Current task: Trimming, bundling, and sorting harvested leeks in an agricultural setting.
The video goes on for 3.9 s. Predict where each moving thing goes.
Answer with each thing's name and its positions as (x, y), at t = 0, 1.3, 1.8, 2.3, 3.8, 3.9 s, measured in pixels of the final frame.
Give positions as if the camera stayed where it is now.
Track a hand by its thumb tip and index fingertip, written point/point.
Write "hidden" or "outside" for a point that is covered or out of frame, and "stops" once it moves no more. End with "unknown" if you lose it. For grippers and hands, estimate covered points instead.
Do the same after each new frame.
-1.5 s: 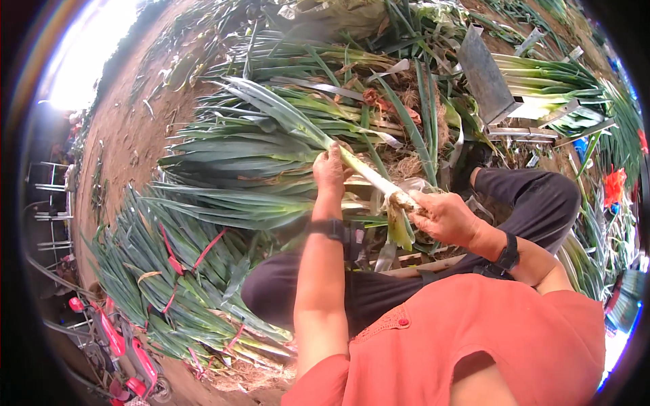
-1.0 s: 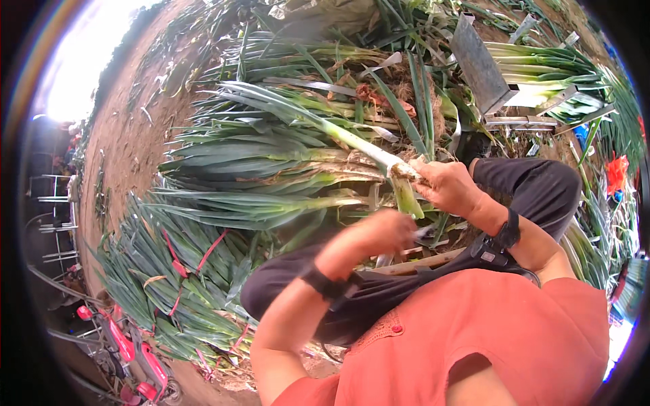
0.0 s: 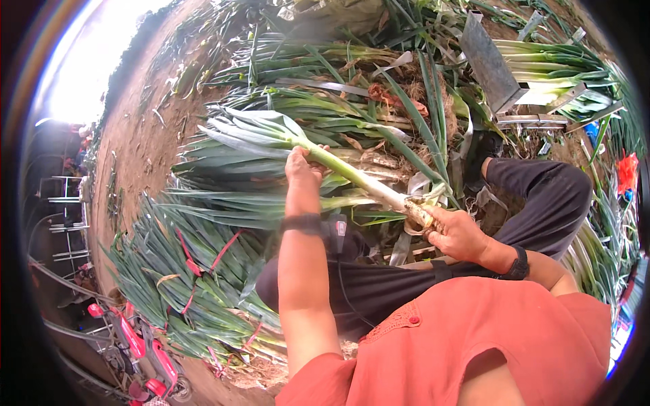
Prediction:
left hand: (303, 149)/(308, 146) (306, 152)/(326, 158) (294, 150)/(298, 148) (296, 157)/(300, 152) (329, 157)/(331, 162) (328, 157)/(330, 162)
right hand: (431, 233)/(426, 211) (390, 225)/(376, 217) (420, 238)/(411, 211) (427, 239)/(412, 220) (407, 228)/(397, 207) (407, 228)/(398, 207)

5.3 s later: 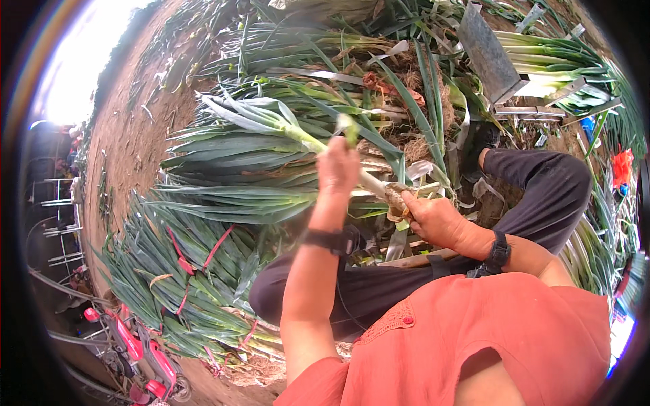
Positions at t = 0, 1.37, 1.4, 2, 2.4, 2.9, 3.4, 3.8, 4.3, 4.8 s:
leek with slender white stalk: (318, 147) (315, 139) (316, 139) (310, 140) (294, 150) (275, 160) (244, 155) (233, 147) (246, 155) (275, 147)
left hand: (356, 150)/(352, 151) (325, 151)/(329, 156) (326, 154)/(330, 156) (300, 136)/(315, 140) (291, 132)/(298, 142) (254, 140)/(264, 147) (240, 135)/(245, 145) (238, 135)/(240, 143) (242, 142)/(243, 150) (276, 127)/(277, 133)
right hand: (412, 219)/(407, 195) (390, 203)/(380, 190) (390, 201)/(381, 188) (385, 208)/(380, 178) (343, 171)/(340, 145) (394, 205)/(393, 218) (406, 168)/(406, 136) (323, 166)/(331, 167) (413, 152)/(415, 130) (345, 176)/(354, 184)

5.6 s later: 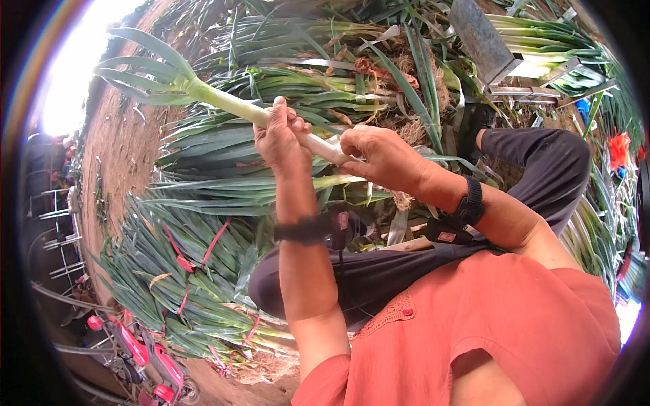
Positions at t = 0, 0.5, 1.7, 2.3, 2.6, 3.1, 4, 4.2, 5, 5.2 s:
leek with slender white stalk: (264, 118) (258, 127) (255, 130) (255, 121) (284, 82) (597, 80) hidden hidden hidden hidden
leek with fanned leaves and curved base: (323, 182) (323, 182) (323, 182) (323, 182) (323, 182) (323, 182) (323, 182) (323, 182) (307, 181) (273, 154)
left hand: (280, 99)/(277, 108) (265, 105)/(264, 114) (256, 106)/(255, 121) (264, 106)/(265, 112) (339, 92)/(328, 82) (339, 106)/(341, 104) (332, 100)/(331, 98) (264, 111)/(272, 99) (228, 178)/(234, 170) (257, 178)/(268, 180)
right hand: (346, 169)/(353, 153) (354, 169)/(354, 164) (383, 171)/(377, 173) (380, 188)/(379, 182) (351, 159)/(345, 149) (580, 121)/(575, 122) (514, 75)/(503, 80) (403, 123)/(400, 120) (363, 194)/(367, 189) (347, 180)/(353, 183)

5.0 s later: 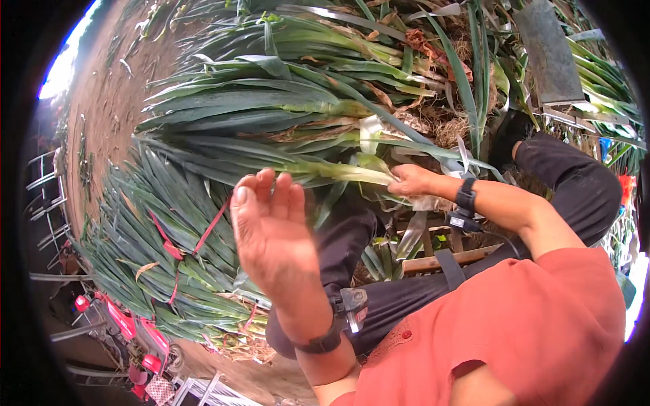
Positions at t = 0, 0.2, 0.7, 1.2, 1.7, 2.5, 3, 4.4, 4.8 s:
leek with fanned leaves and curved base: (330, 171) (303, 150) (324, 157) (371, 116) (335, 168) (264, 207) (201, 200) (208, 229) (209, 224)
left hand: (240, 197)/(249, 179) (278, 182)/(287, 176) (271, 124)/(293, 115) (431, 170)/(435, 174) (290, 106)/(299, 117) (201, 161)/(211, 172) (159, 151)/(170, 163) (141, 208)/(149, 187) (149, 196)/(153, 177)
right hand: (390, 189)/(393, 183) (392, 188)/(395, 189) (423, 247)/(423, 243) (443, 176)/(441, 191) (432, 232)/(443, 210) (497, 238)/(496, 246) (398, 218)/(408, 166) (392, 223)/(388, 214) (391, 223)/(388, 215)

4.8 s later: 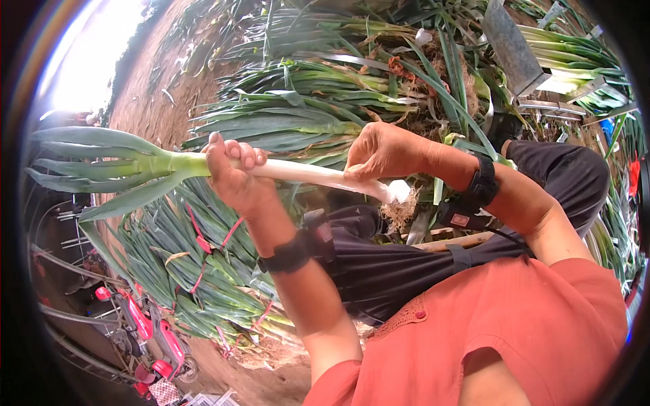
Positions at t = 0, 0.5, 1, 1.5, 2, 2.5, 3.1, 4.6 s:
leek with fanned leaves and curved base: (239, 165) (239, 165) (227, 172) (242, 161) (243, 160) (243, 158) (242, 160) hidden
left hand: (211, 141)/(214, 135) (213, 139)/(217, 140) (193, 150)/(206, 166) (216, 134)/(222, 142) (219, 133)/(225, 143) (217, 133)/(224, 142) (215, 134)/(224, 145) (338, 114)/(334, 102)
right hand: (351, 177)/(354, 177) (352, 164)/(353, 168) (396, 144)/(397, 136) (379, 177)/(384, 171) (380, 179)/(386, 175) (378, 168)/(382, 163) (388, 143)/(393, 151) (615, 147)/(613, 148)

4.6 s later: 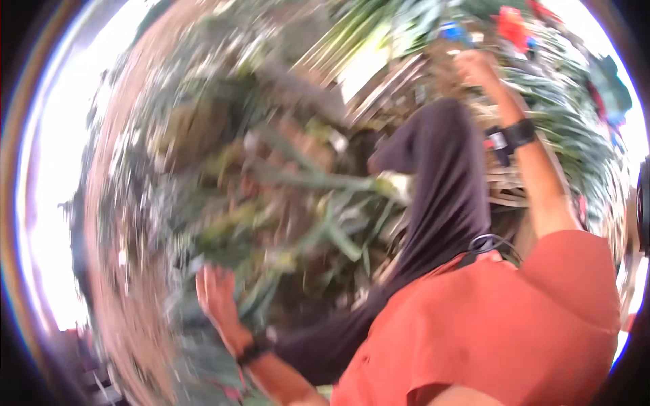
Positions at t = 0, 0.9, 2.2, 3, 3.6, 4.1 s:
thick leek with long roots: hidden (263, 257) (234, 246) (231, 242) (243, 215) (237, 264)
left hand: (223, 274)/(217, 266) (191, 311)/(197, 304) (271, 254)/(280, 245) (288, 251)/(300, 244) (327, 237)/(332, 231) (220, 265)/(225, 259)
right hand: (457, 61)/(458, 62) (296, 236)/(291, 230) (306, 242)/(297, 224) (291, 251)/(295, 252) (286, 238)/(292, 239) (320, 258)/(303, 246)

